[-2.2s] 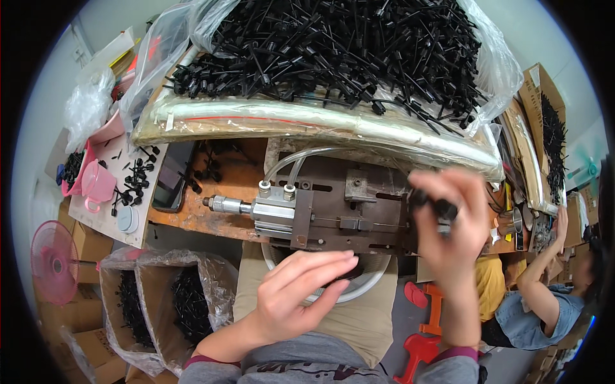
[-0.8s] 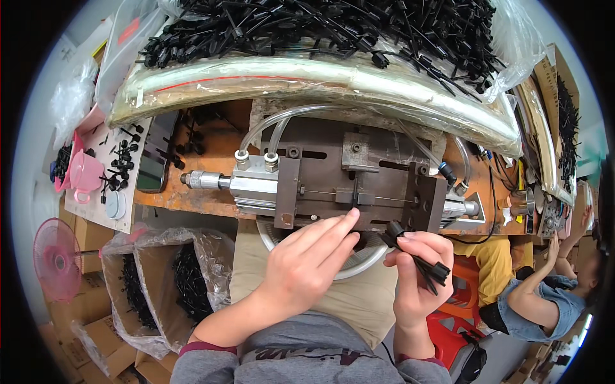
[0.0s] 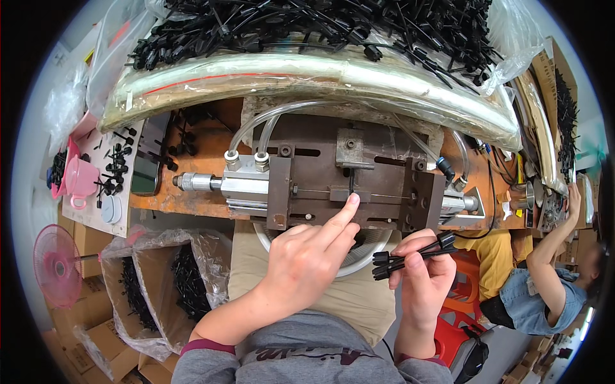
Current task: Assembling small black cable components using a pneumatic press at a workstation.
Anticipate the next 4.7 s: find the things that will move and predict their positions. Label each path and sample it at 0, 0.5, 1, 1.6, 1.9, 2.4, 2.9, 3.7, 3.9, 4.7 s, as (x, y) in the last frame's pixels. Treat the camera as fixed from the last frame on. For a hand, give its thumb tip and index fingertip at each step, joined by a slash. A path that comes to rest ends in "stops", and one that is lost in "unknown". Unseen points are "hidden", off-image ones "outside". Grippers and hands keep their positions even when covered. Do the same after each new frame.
black plastic stem with cap: (352, 182) (337, 240) (306, 316) (359, 278) (357, 276) (333, 339) (353, 276) (328, 340) (329, 325) (366, 275)
bunch of black plastic stems: (413, 255) (406, 260) (378, 257) (416, 264) (407, 261) (401, 265) (402, 265) (376, 247) (362, 227) (354, 181)
black plastic stem with cap: hidden hidden (363, 280) (351, 184) (351, 184) (349, 215) hidden hidden hidden hidden
black plastic stem with cap: hidden hidden hidden hidden hidden (388, 280) (351, 186) hidden hidden hidden
left hand: (342, 245)/(347, 231) (335, 281)/(337, 252) (353, 298)/(363, 276) (336, 244)/(344, 229) (338, 246)/(343, 231) (347, 297)/(372, 285) (337, 245)/(345, 229) (356, 294)/(369, 277) (352, 277)/(359, 257) (344, 245)/(345, 231)
right hand: (407, 255)/(401, 250) (379, 260)/(388, 250) (372, 253)/(376, 239) (393, 262)/(410, 255) (403, 259)/(408, 249) (388, 268)/(387, 253) (400, 270)/(402, 249) (406, 256)/(412, 254) outside outside

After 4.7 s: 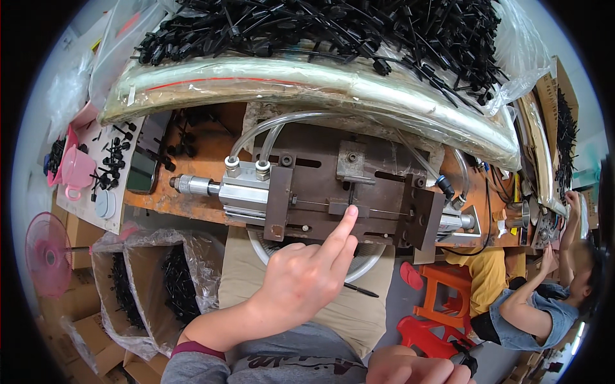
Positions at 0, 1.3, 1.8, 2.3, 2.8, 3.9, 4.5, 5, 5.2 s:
black plastic stem with cap: (359, 289) (347, 332) (334, 312) (330, 327) (332, 328) (316, 321) (311, 322) (308, 323) (294, 291)
left hand: (339, 258)/(341, 244) (347, 316)/(355, 298) (339, 308)/(343, 284) (345, 314)/(352, 291) (345, 314)/(351, 292) (337, 315)/(344, 285) (335, 313)/(343, 286) (336, 318)/(342, 289) (329, 335)/(341, 274)
right hand: outside (527, 348)/(548, 317) outside outside unknown

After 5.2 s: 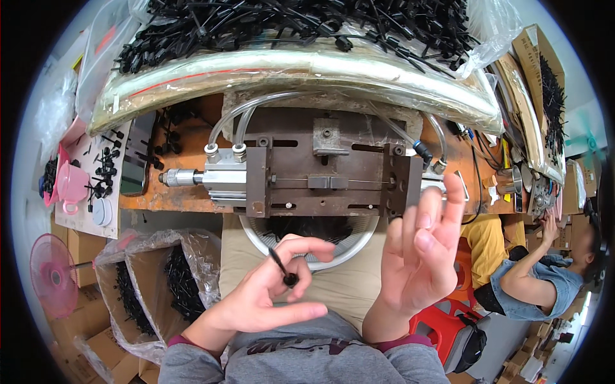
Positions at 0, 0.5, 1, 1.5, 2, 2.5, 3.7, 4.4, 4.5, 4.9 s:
black plastic stem with cap: (283, 268) (318, 268) (329, 254) (330, 264) (337, 256) (335, 255) (324, 198) (331, 169) (331, 169) (325, 177)
black plastic stem with cap: hidden hidden hidden hidden hidden hidden hidden (401, 55) (391, 67) (338, 217)
left hand: (321, 309)/(327, 247) (326, 281)/(347, 280) (321, 299)/(320, 278) (321, 312)/(325, 294) (320, 308)/(324, 292) (319, 306)/(321, 290) (321, 266)/(322, 243) (324, 230)/(324, 218) (325, 229)/(324, 218) (335, 250)/(333, 216)
right hand: (418, 259)/(452, 170) (315, 257)/(314, 233) (351, 217)/(337, 217) (370, 209)/(352, 217) (363, 213)/(342, 222) (357, 220)/(339, 224) (387, 154)/(391, 145) (403, 77)/(412, 70) (403, 93)/(412, 83) (371, 206)/(365, 182)

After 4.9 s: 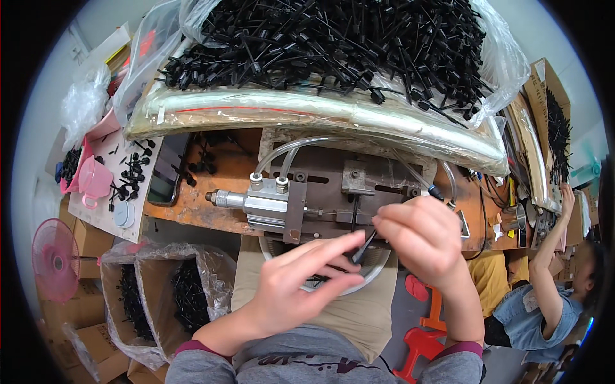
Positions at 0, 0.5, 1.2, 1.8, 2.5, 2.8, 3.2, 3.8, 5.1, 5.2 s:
black plastic stem with cap: (363, 248) (348, 219) (355, 215) (356, 206) hidden hidden hidden hidden hidden hidden
bunch of black plastic stems: hidden hidden (395, 85) (466, 87) (424, 212) (436, 219) (426, 234) (426, 247) (459, 230) (466, 228)
black plastic stem with cap: hidden hidden hidden hidden (371, 272) (349, 217) (355, 207) (351, 233) hidden hidden
black plastic stem with cap: hidden hidden hidden hidden hidden hidden hidden (371, 291) (350, 233) (350, 233)
black plastic stem with cap: hidden hidden hidden hidden hidden hidden hidden hidden (359, 276) (357, 257)
left hand: (357, 275)/(359, 246) (339, 275)/(348, 250) (346, 270)/(351, 255) (344, 261)/(348, 249) (350, 317)/(361, 292) (342, 272)/(344, 256) (347, 262)/(350, 247) (352, 320)/(363, 294) (354, 303)/(365, 279) (352, 294)/(361, 272)
right hand: (391, 239)/(388, 219) (330, 79)/(337, 39) (392, 94)/(401, 79) (466, 77)/(457, 72) (414, 230)/(406, 224) (432, 234)/(422, 226) (424, 249)/(415, 243) (421, 261)/(407, 256) (432, 255)/(430, 243) (442, 253)/(442, 240)

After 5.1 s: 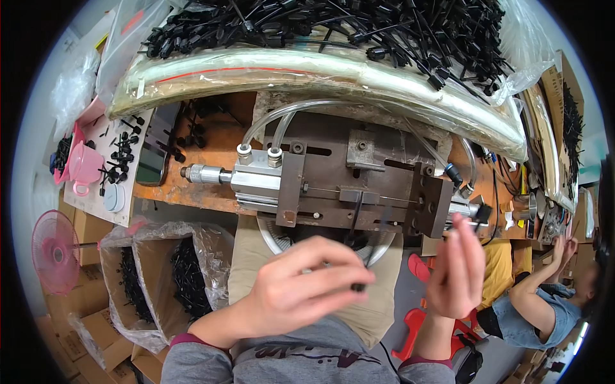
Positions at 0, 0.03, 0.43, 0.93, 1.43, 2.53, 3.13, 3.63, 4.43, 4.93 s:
bunch of black plastic stems: (479, 219) (486, 217) (453, 266) (406, 262) (390, 262) (393, 270) (391, 270) (386, 271) (379, 266) (306, 273)
black plastic stem with cap: (365, 269) (363, 245) (362, 185) (359, 203) hidden hidden hidden hidden hidden hidden
left hand: (357, 295)/(371, 269) (356, 285)/(367, 262) (350, 244)/(355, 229) (359, 278)/(367, 256) (355, 305)/(374, 293) (347, 316)/(363, 301) (350, 316)/(364, 303) (345, 315)/(360, 302) (342, 310)/(356, 296) (290, 304)/(294, 294)
right hand: (446, 243)/(446, 232) (457, 242)/(459, 229) (440, 264)/(458, 251) (398, 257)/(412, 258) (411, 237)/(393, 236) (416, 245)/(401, 238) (417, 247)/(407, 239) (409, 250)/(399, 241) (397, 245)/(384, 242) unknown

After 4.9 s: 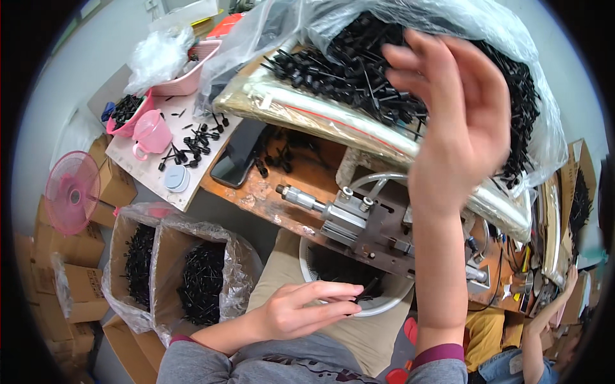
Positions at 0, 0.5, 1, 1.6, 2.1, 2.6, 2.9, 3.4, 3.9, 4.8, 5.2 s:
bunch of black plastic stems: (365, 291) (333, 284) (287, 273) (257, 193) (241, 144) (264, 164) (266, 166) hidden hidden hidden hidden
black plastic stem with cap: hidden hidden hidden hidden hidden hidden hidden hidden (476, 165) (466, 147) (473, 220)
left hand: (341, 315)/(354, 305) (331, 305)/(337, 291) (286, 286)/(277, 266) (210, 283)/(195, 277) (239, 140)/(238, 128) (257, 176)/(255, 171) (260, 172)/(256, 164) (279, 373)/(242, 335) outside (354, 341)/(368, 316) (394, 285)/(413, 268)
right hand: (441, 55)/(442, 26) (378, 106)/(370, 99) (341, 237)/(334, 231) (295, 319)/(289, 312) (318, 323)/(317, 315) (324, 321)/(324, 313) (329, 322)/(329, 315) (358, 303)/(359, 297) (485, 188)/(492, 178) (472, 156)/(474, 149) (472, 222)/(469, 206)

